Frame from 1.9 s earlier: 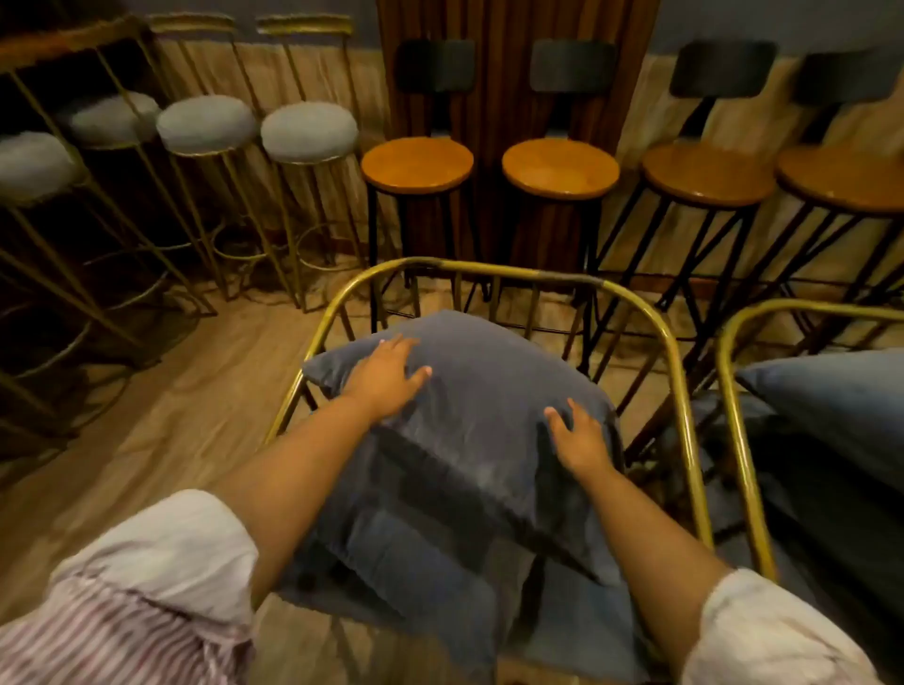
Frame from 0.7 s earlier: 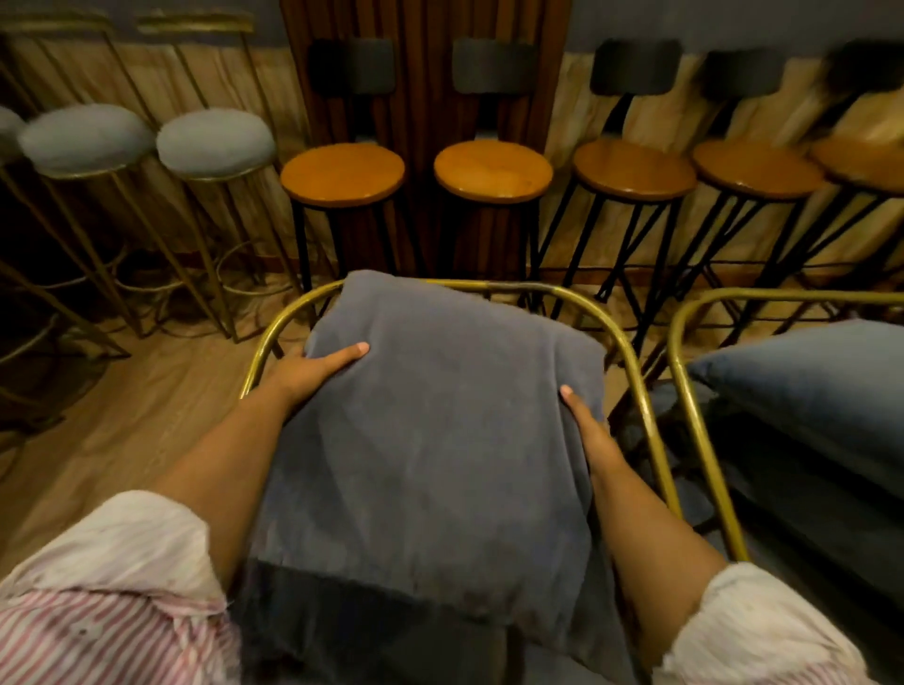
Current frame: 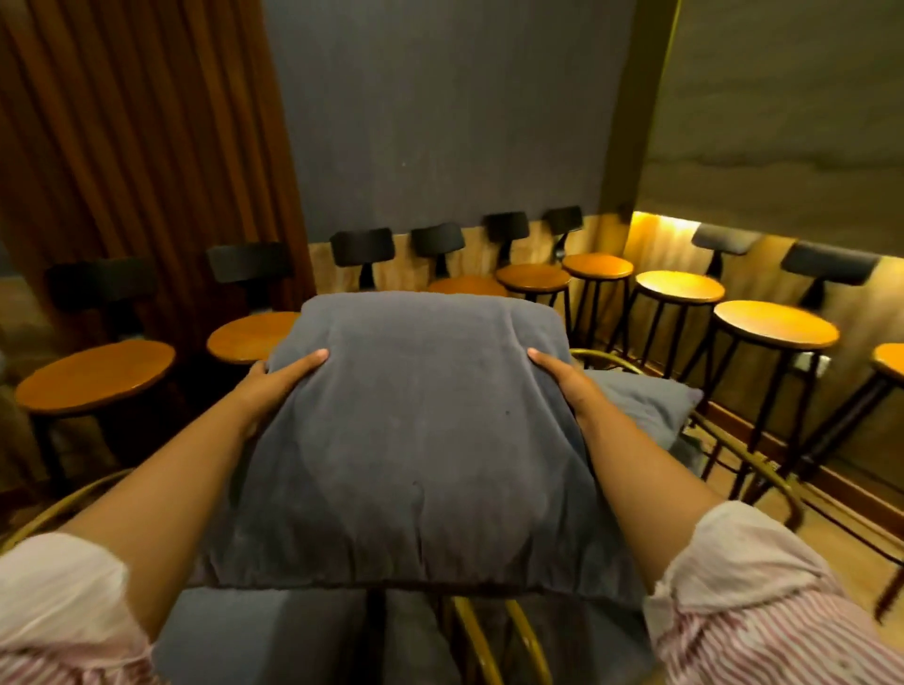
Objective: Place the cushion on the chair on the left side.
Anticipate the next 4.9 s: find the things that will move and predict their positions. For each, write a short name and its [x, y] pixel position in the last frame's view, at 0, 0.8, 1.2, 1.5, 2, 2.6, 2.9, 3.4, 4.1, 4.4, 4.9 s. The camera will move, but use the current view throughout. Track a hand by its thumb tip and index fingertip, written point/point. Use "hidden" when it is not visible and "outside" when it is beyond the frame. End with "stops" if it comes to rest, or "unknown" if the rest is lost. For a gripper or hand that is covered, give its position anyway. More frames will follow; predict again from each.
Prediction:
grey velvet cushion: [424, 431] [613, 371] [618, 405] [619, 402] [619, 391] stops
grey velvet cushion: [261, 636] [261, 636] [261, 636] [261, 636] [261, 636] [261, 636] [261, 636] outside outside outside outside
left hand: [328, 346]/[278, 351] [582, 320]/[531, 320] [599, 367]/[565, 352] [605, 362]/[570, 346] [584, 359]/[560, 347] [304, 579]/[263, 571] outside outside outside outside outside
right hand: [524, 344]/[542, 349] [686, 314]/[702, 318] [660, 358]/[672, 351] [668, 356]/[680, 351] [628, 357]/[629, 344] [362, 538]/[367, 517] [266, 656]/[289, 621] [289, 643]/[337, 613] [311, 593]/[353, 551] [322, 611]/[362, 567] [328, 612]/[361, 579]

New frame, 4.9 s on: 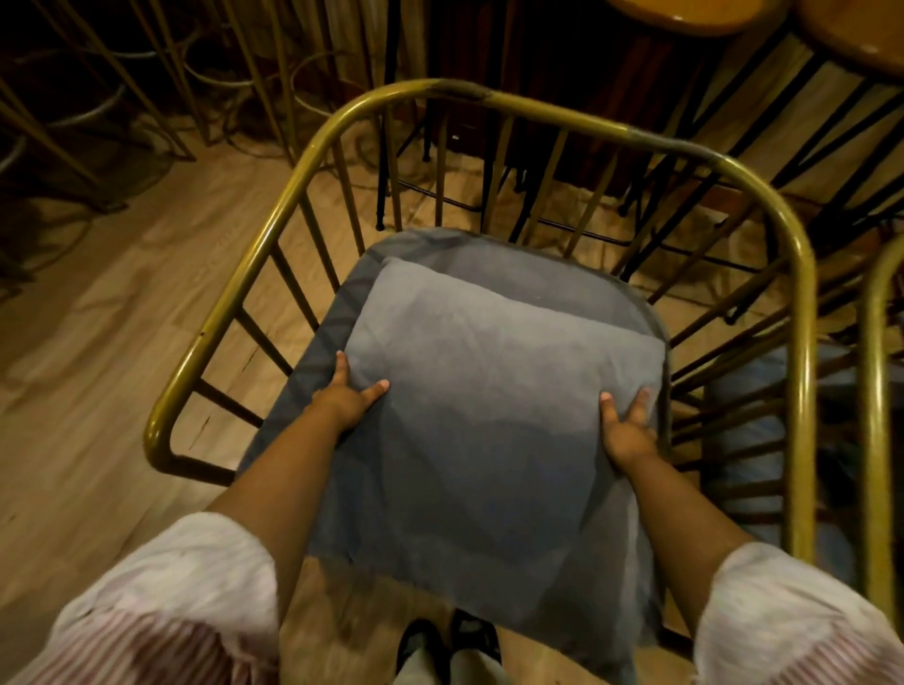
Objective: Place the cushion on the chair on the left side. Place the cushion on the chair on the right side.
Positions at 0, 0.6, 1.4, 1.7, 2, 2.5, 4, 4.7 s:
grey velvet cushion: outside outside outside outside outside outside [697, 281] [640, 72]
grey velvet cushion: [487, 445] [459, 432] stops
left hand: [397, 377]/[338, 348] [869, 437]/[795, 341] unknown
right hand: [604, 394]/[649, 389] outside unknown

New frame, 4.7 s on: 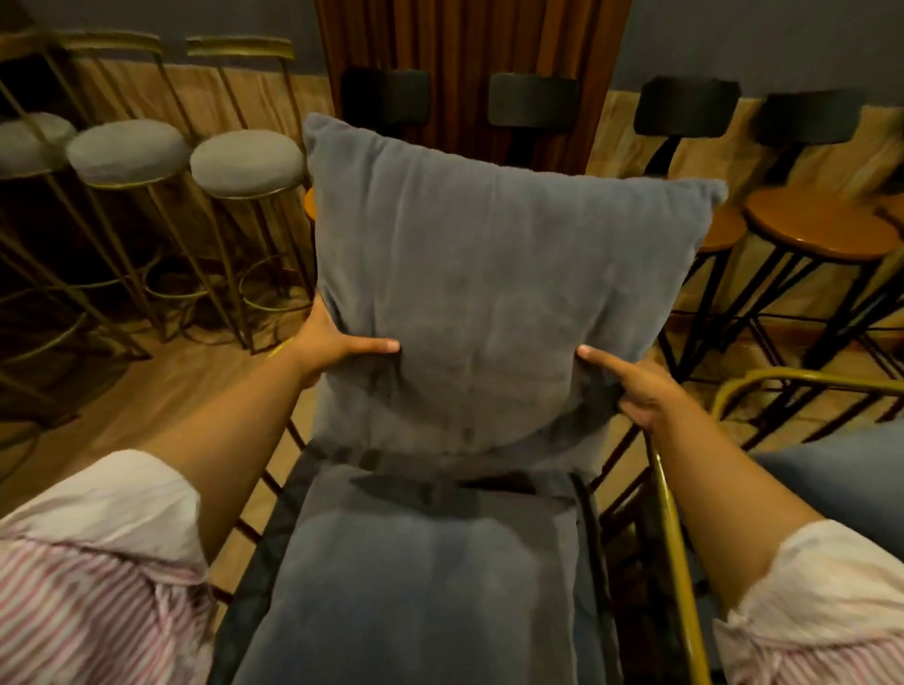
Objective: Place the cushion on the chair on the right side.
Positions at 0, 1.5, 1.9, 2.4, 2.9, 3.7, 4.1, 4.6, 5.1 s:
grey velvet cushion: [487, 311] [459, 343] stops
grey velvet cushion: [840, 480] [840, 480] [840, 480] [840, 480] [840, 480] [843, 601] [836, 603] [900, 595] [723, 555]
left hand: [398, 341]/[338, 274] [420, 417]/[398, 383] [589, 558]/[561, 482] outside outside outside outside/[871, 445] outside outside/[809, 575]
right hand: [581, 346]/[600, 329] [543, 441]/[567, 431] [692, 607]/[744, 537] outside outside outside outside outside outside

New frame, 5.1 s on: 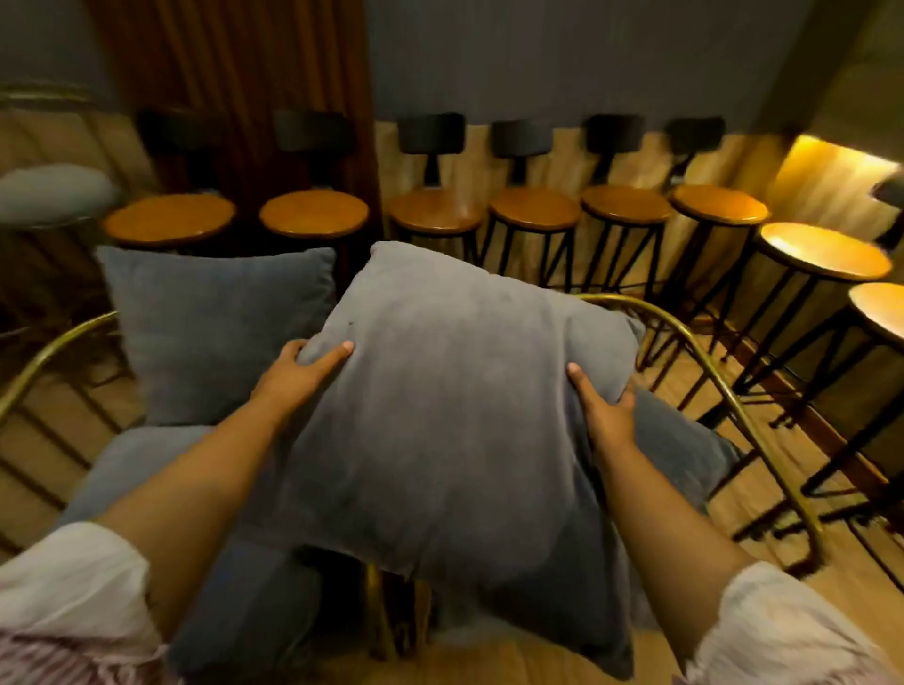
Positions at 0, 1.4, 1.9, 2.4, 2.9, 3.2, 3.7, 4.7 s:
grey velvet cushion: [452, 431] [253, 506] [222, 449] stops
grey velvet cushion: [681, 445] [681, 445] [681, 445] [681, 445] [681, 445] [611, 458] [615, 461] [589, 484]
left hand: [349, 340]/[315, 340] [79, 465]/[40, 454] [309, 439]/[306, 432] [543, 449]/[518, 450] [551, 423]/[518, 431] [567, 477]/[538, 488] [571, 474]/[532, 483] [521, 462]/[482, 464]
right hand: [573, 361]/[621, 363] [215, 442]/[273, 410] [384, 472]/[388, 480] [636, 446]/[638, 453] [659, 404]/[672, 404] [660, 403]/[667, 400] [660, 405]/[668, 405] [645, 438]/[657, 445]

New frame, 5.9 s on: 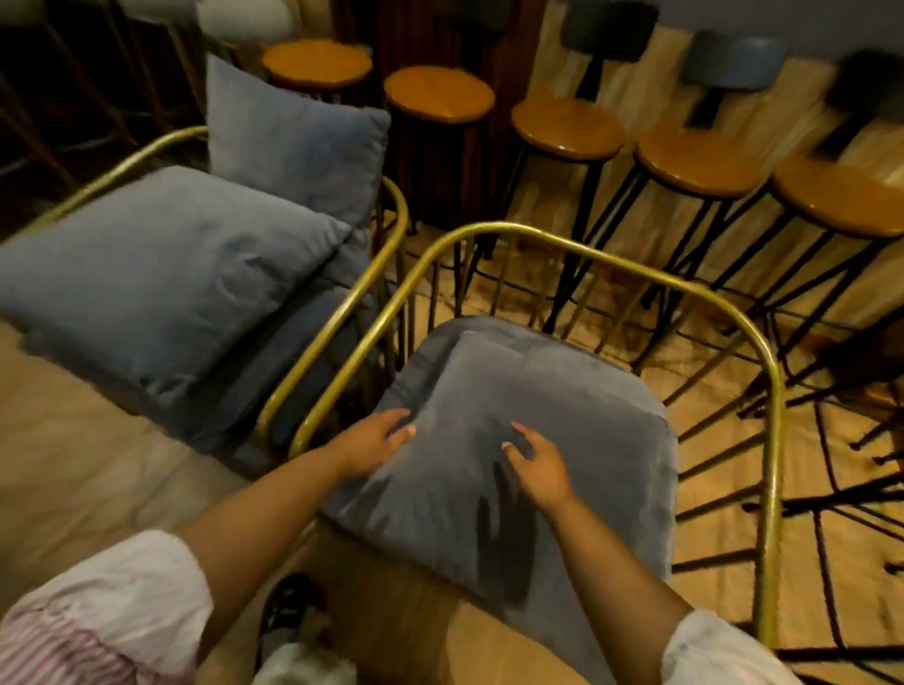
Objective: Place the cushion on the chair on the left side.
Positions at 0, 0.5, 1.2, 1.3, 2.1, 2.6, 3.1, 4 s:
grey velvet cushion: [162, 268] [162, 268] [187, 286] [180, 285] [144, 259] [197, 247] [431, 336] [635, 250]
left hand: [415, 428]/[408, 412] [98, 286]/[106, 278] [103, 201]/[94, 204] [112, 201]/[99, 201] [59, 163]/[80, 173] [124, 134]/[155, 136] [365, 222]/[365, 217] [565, 243]/[543, 218]
right hand: [502, 451]/[510, 434] [239, 303]/[264, 298] [218, 218]/[299, 253] [223, 223]/[303, 254] [194, 239]/[244, 261] [218, 233]/[312, 267] [540, 326]/[604, 361] [757, 252]/[750, 288]

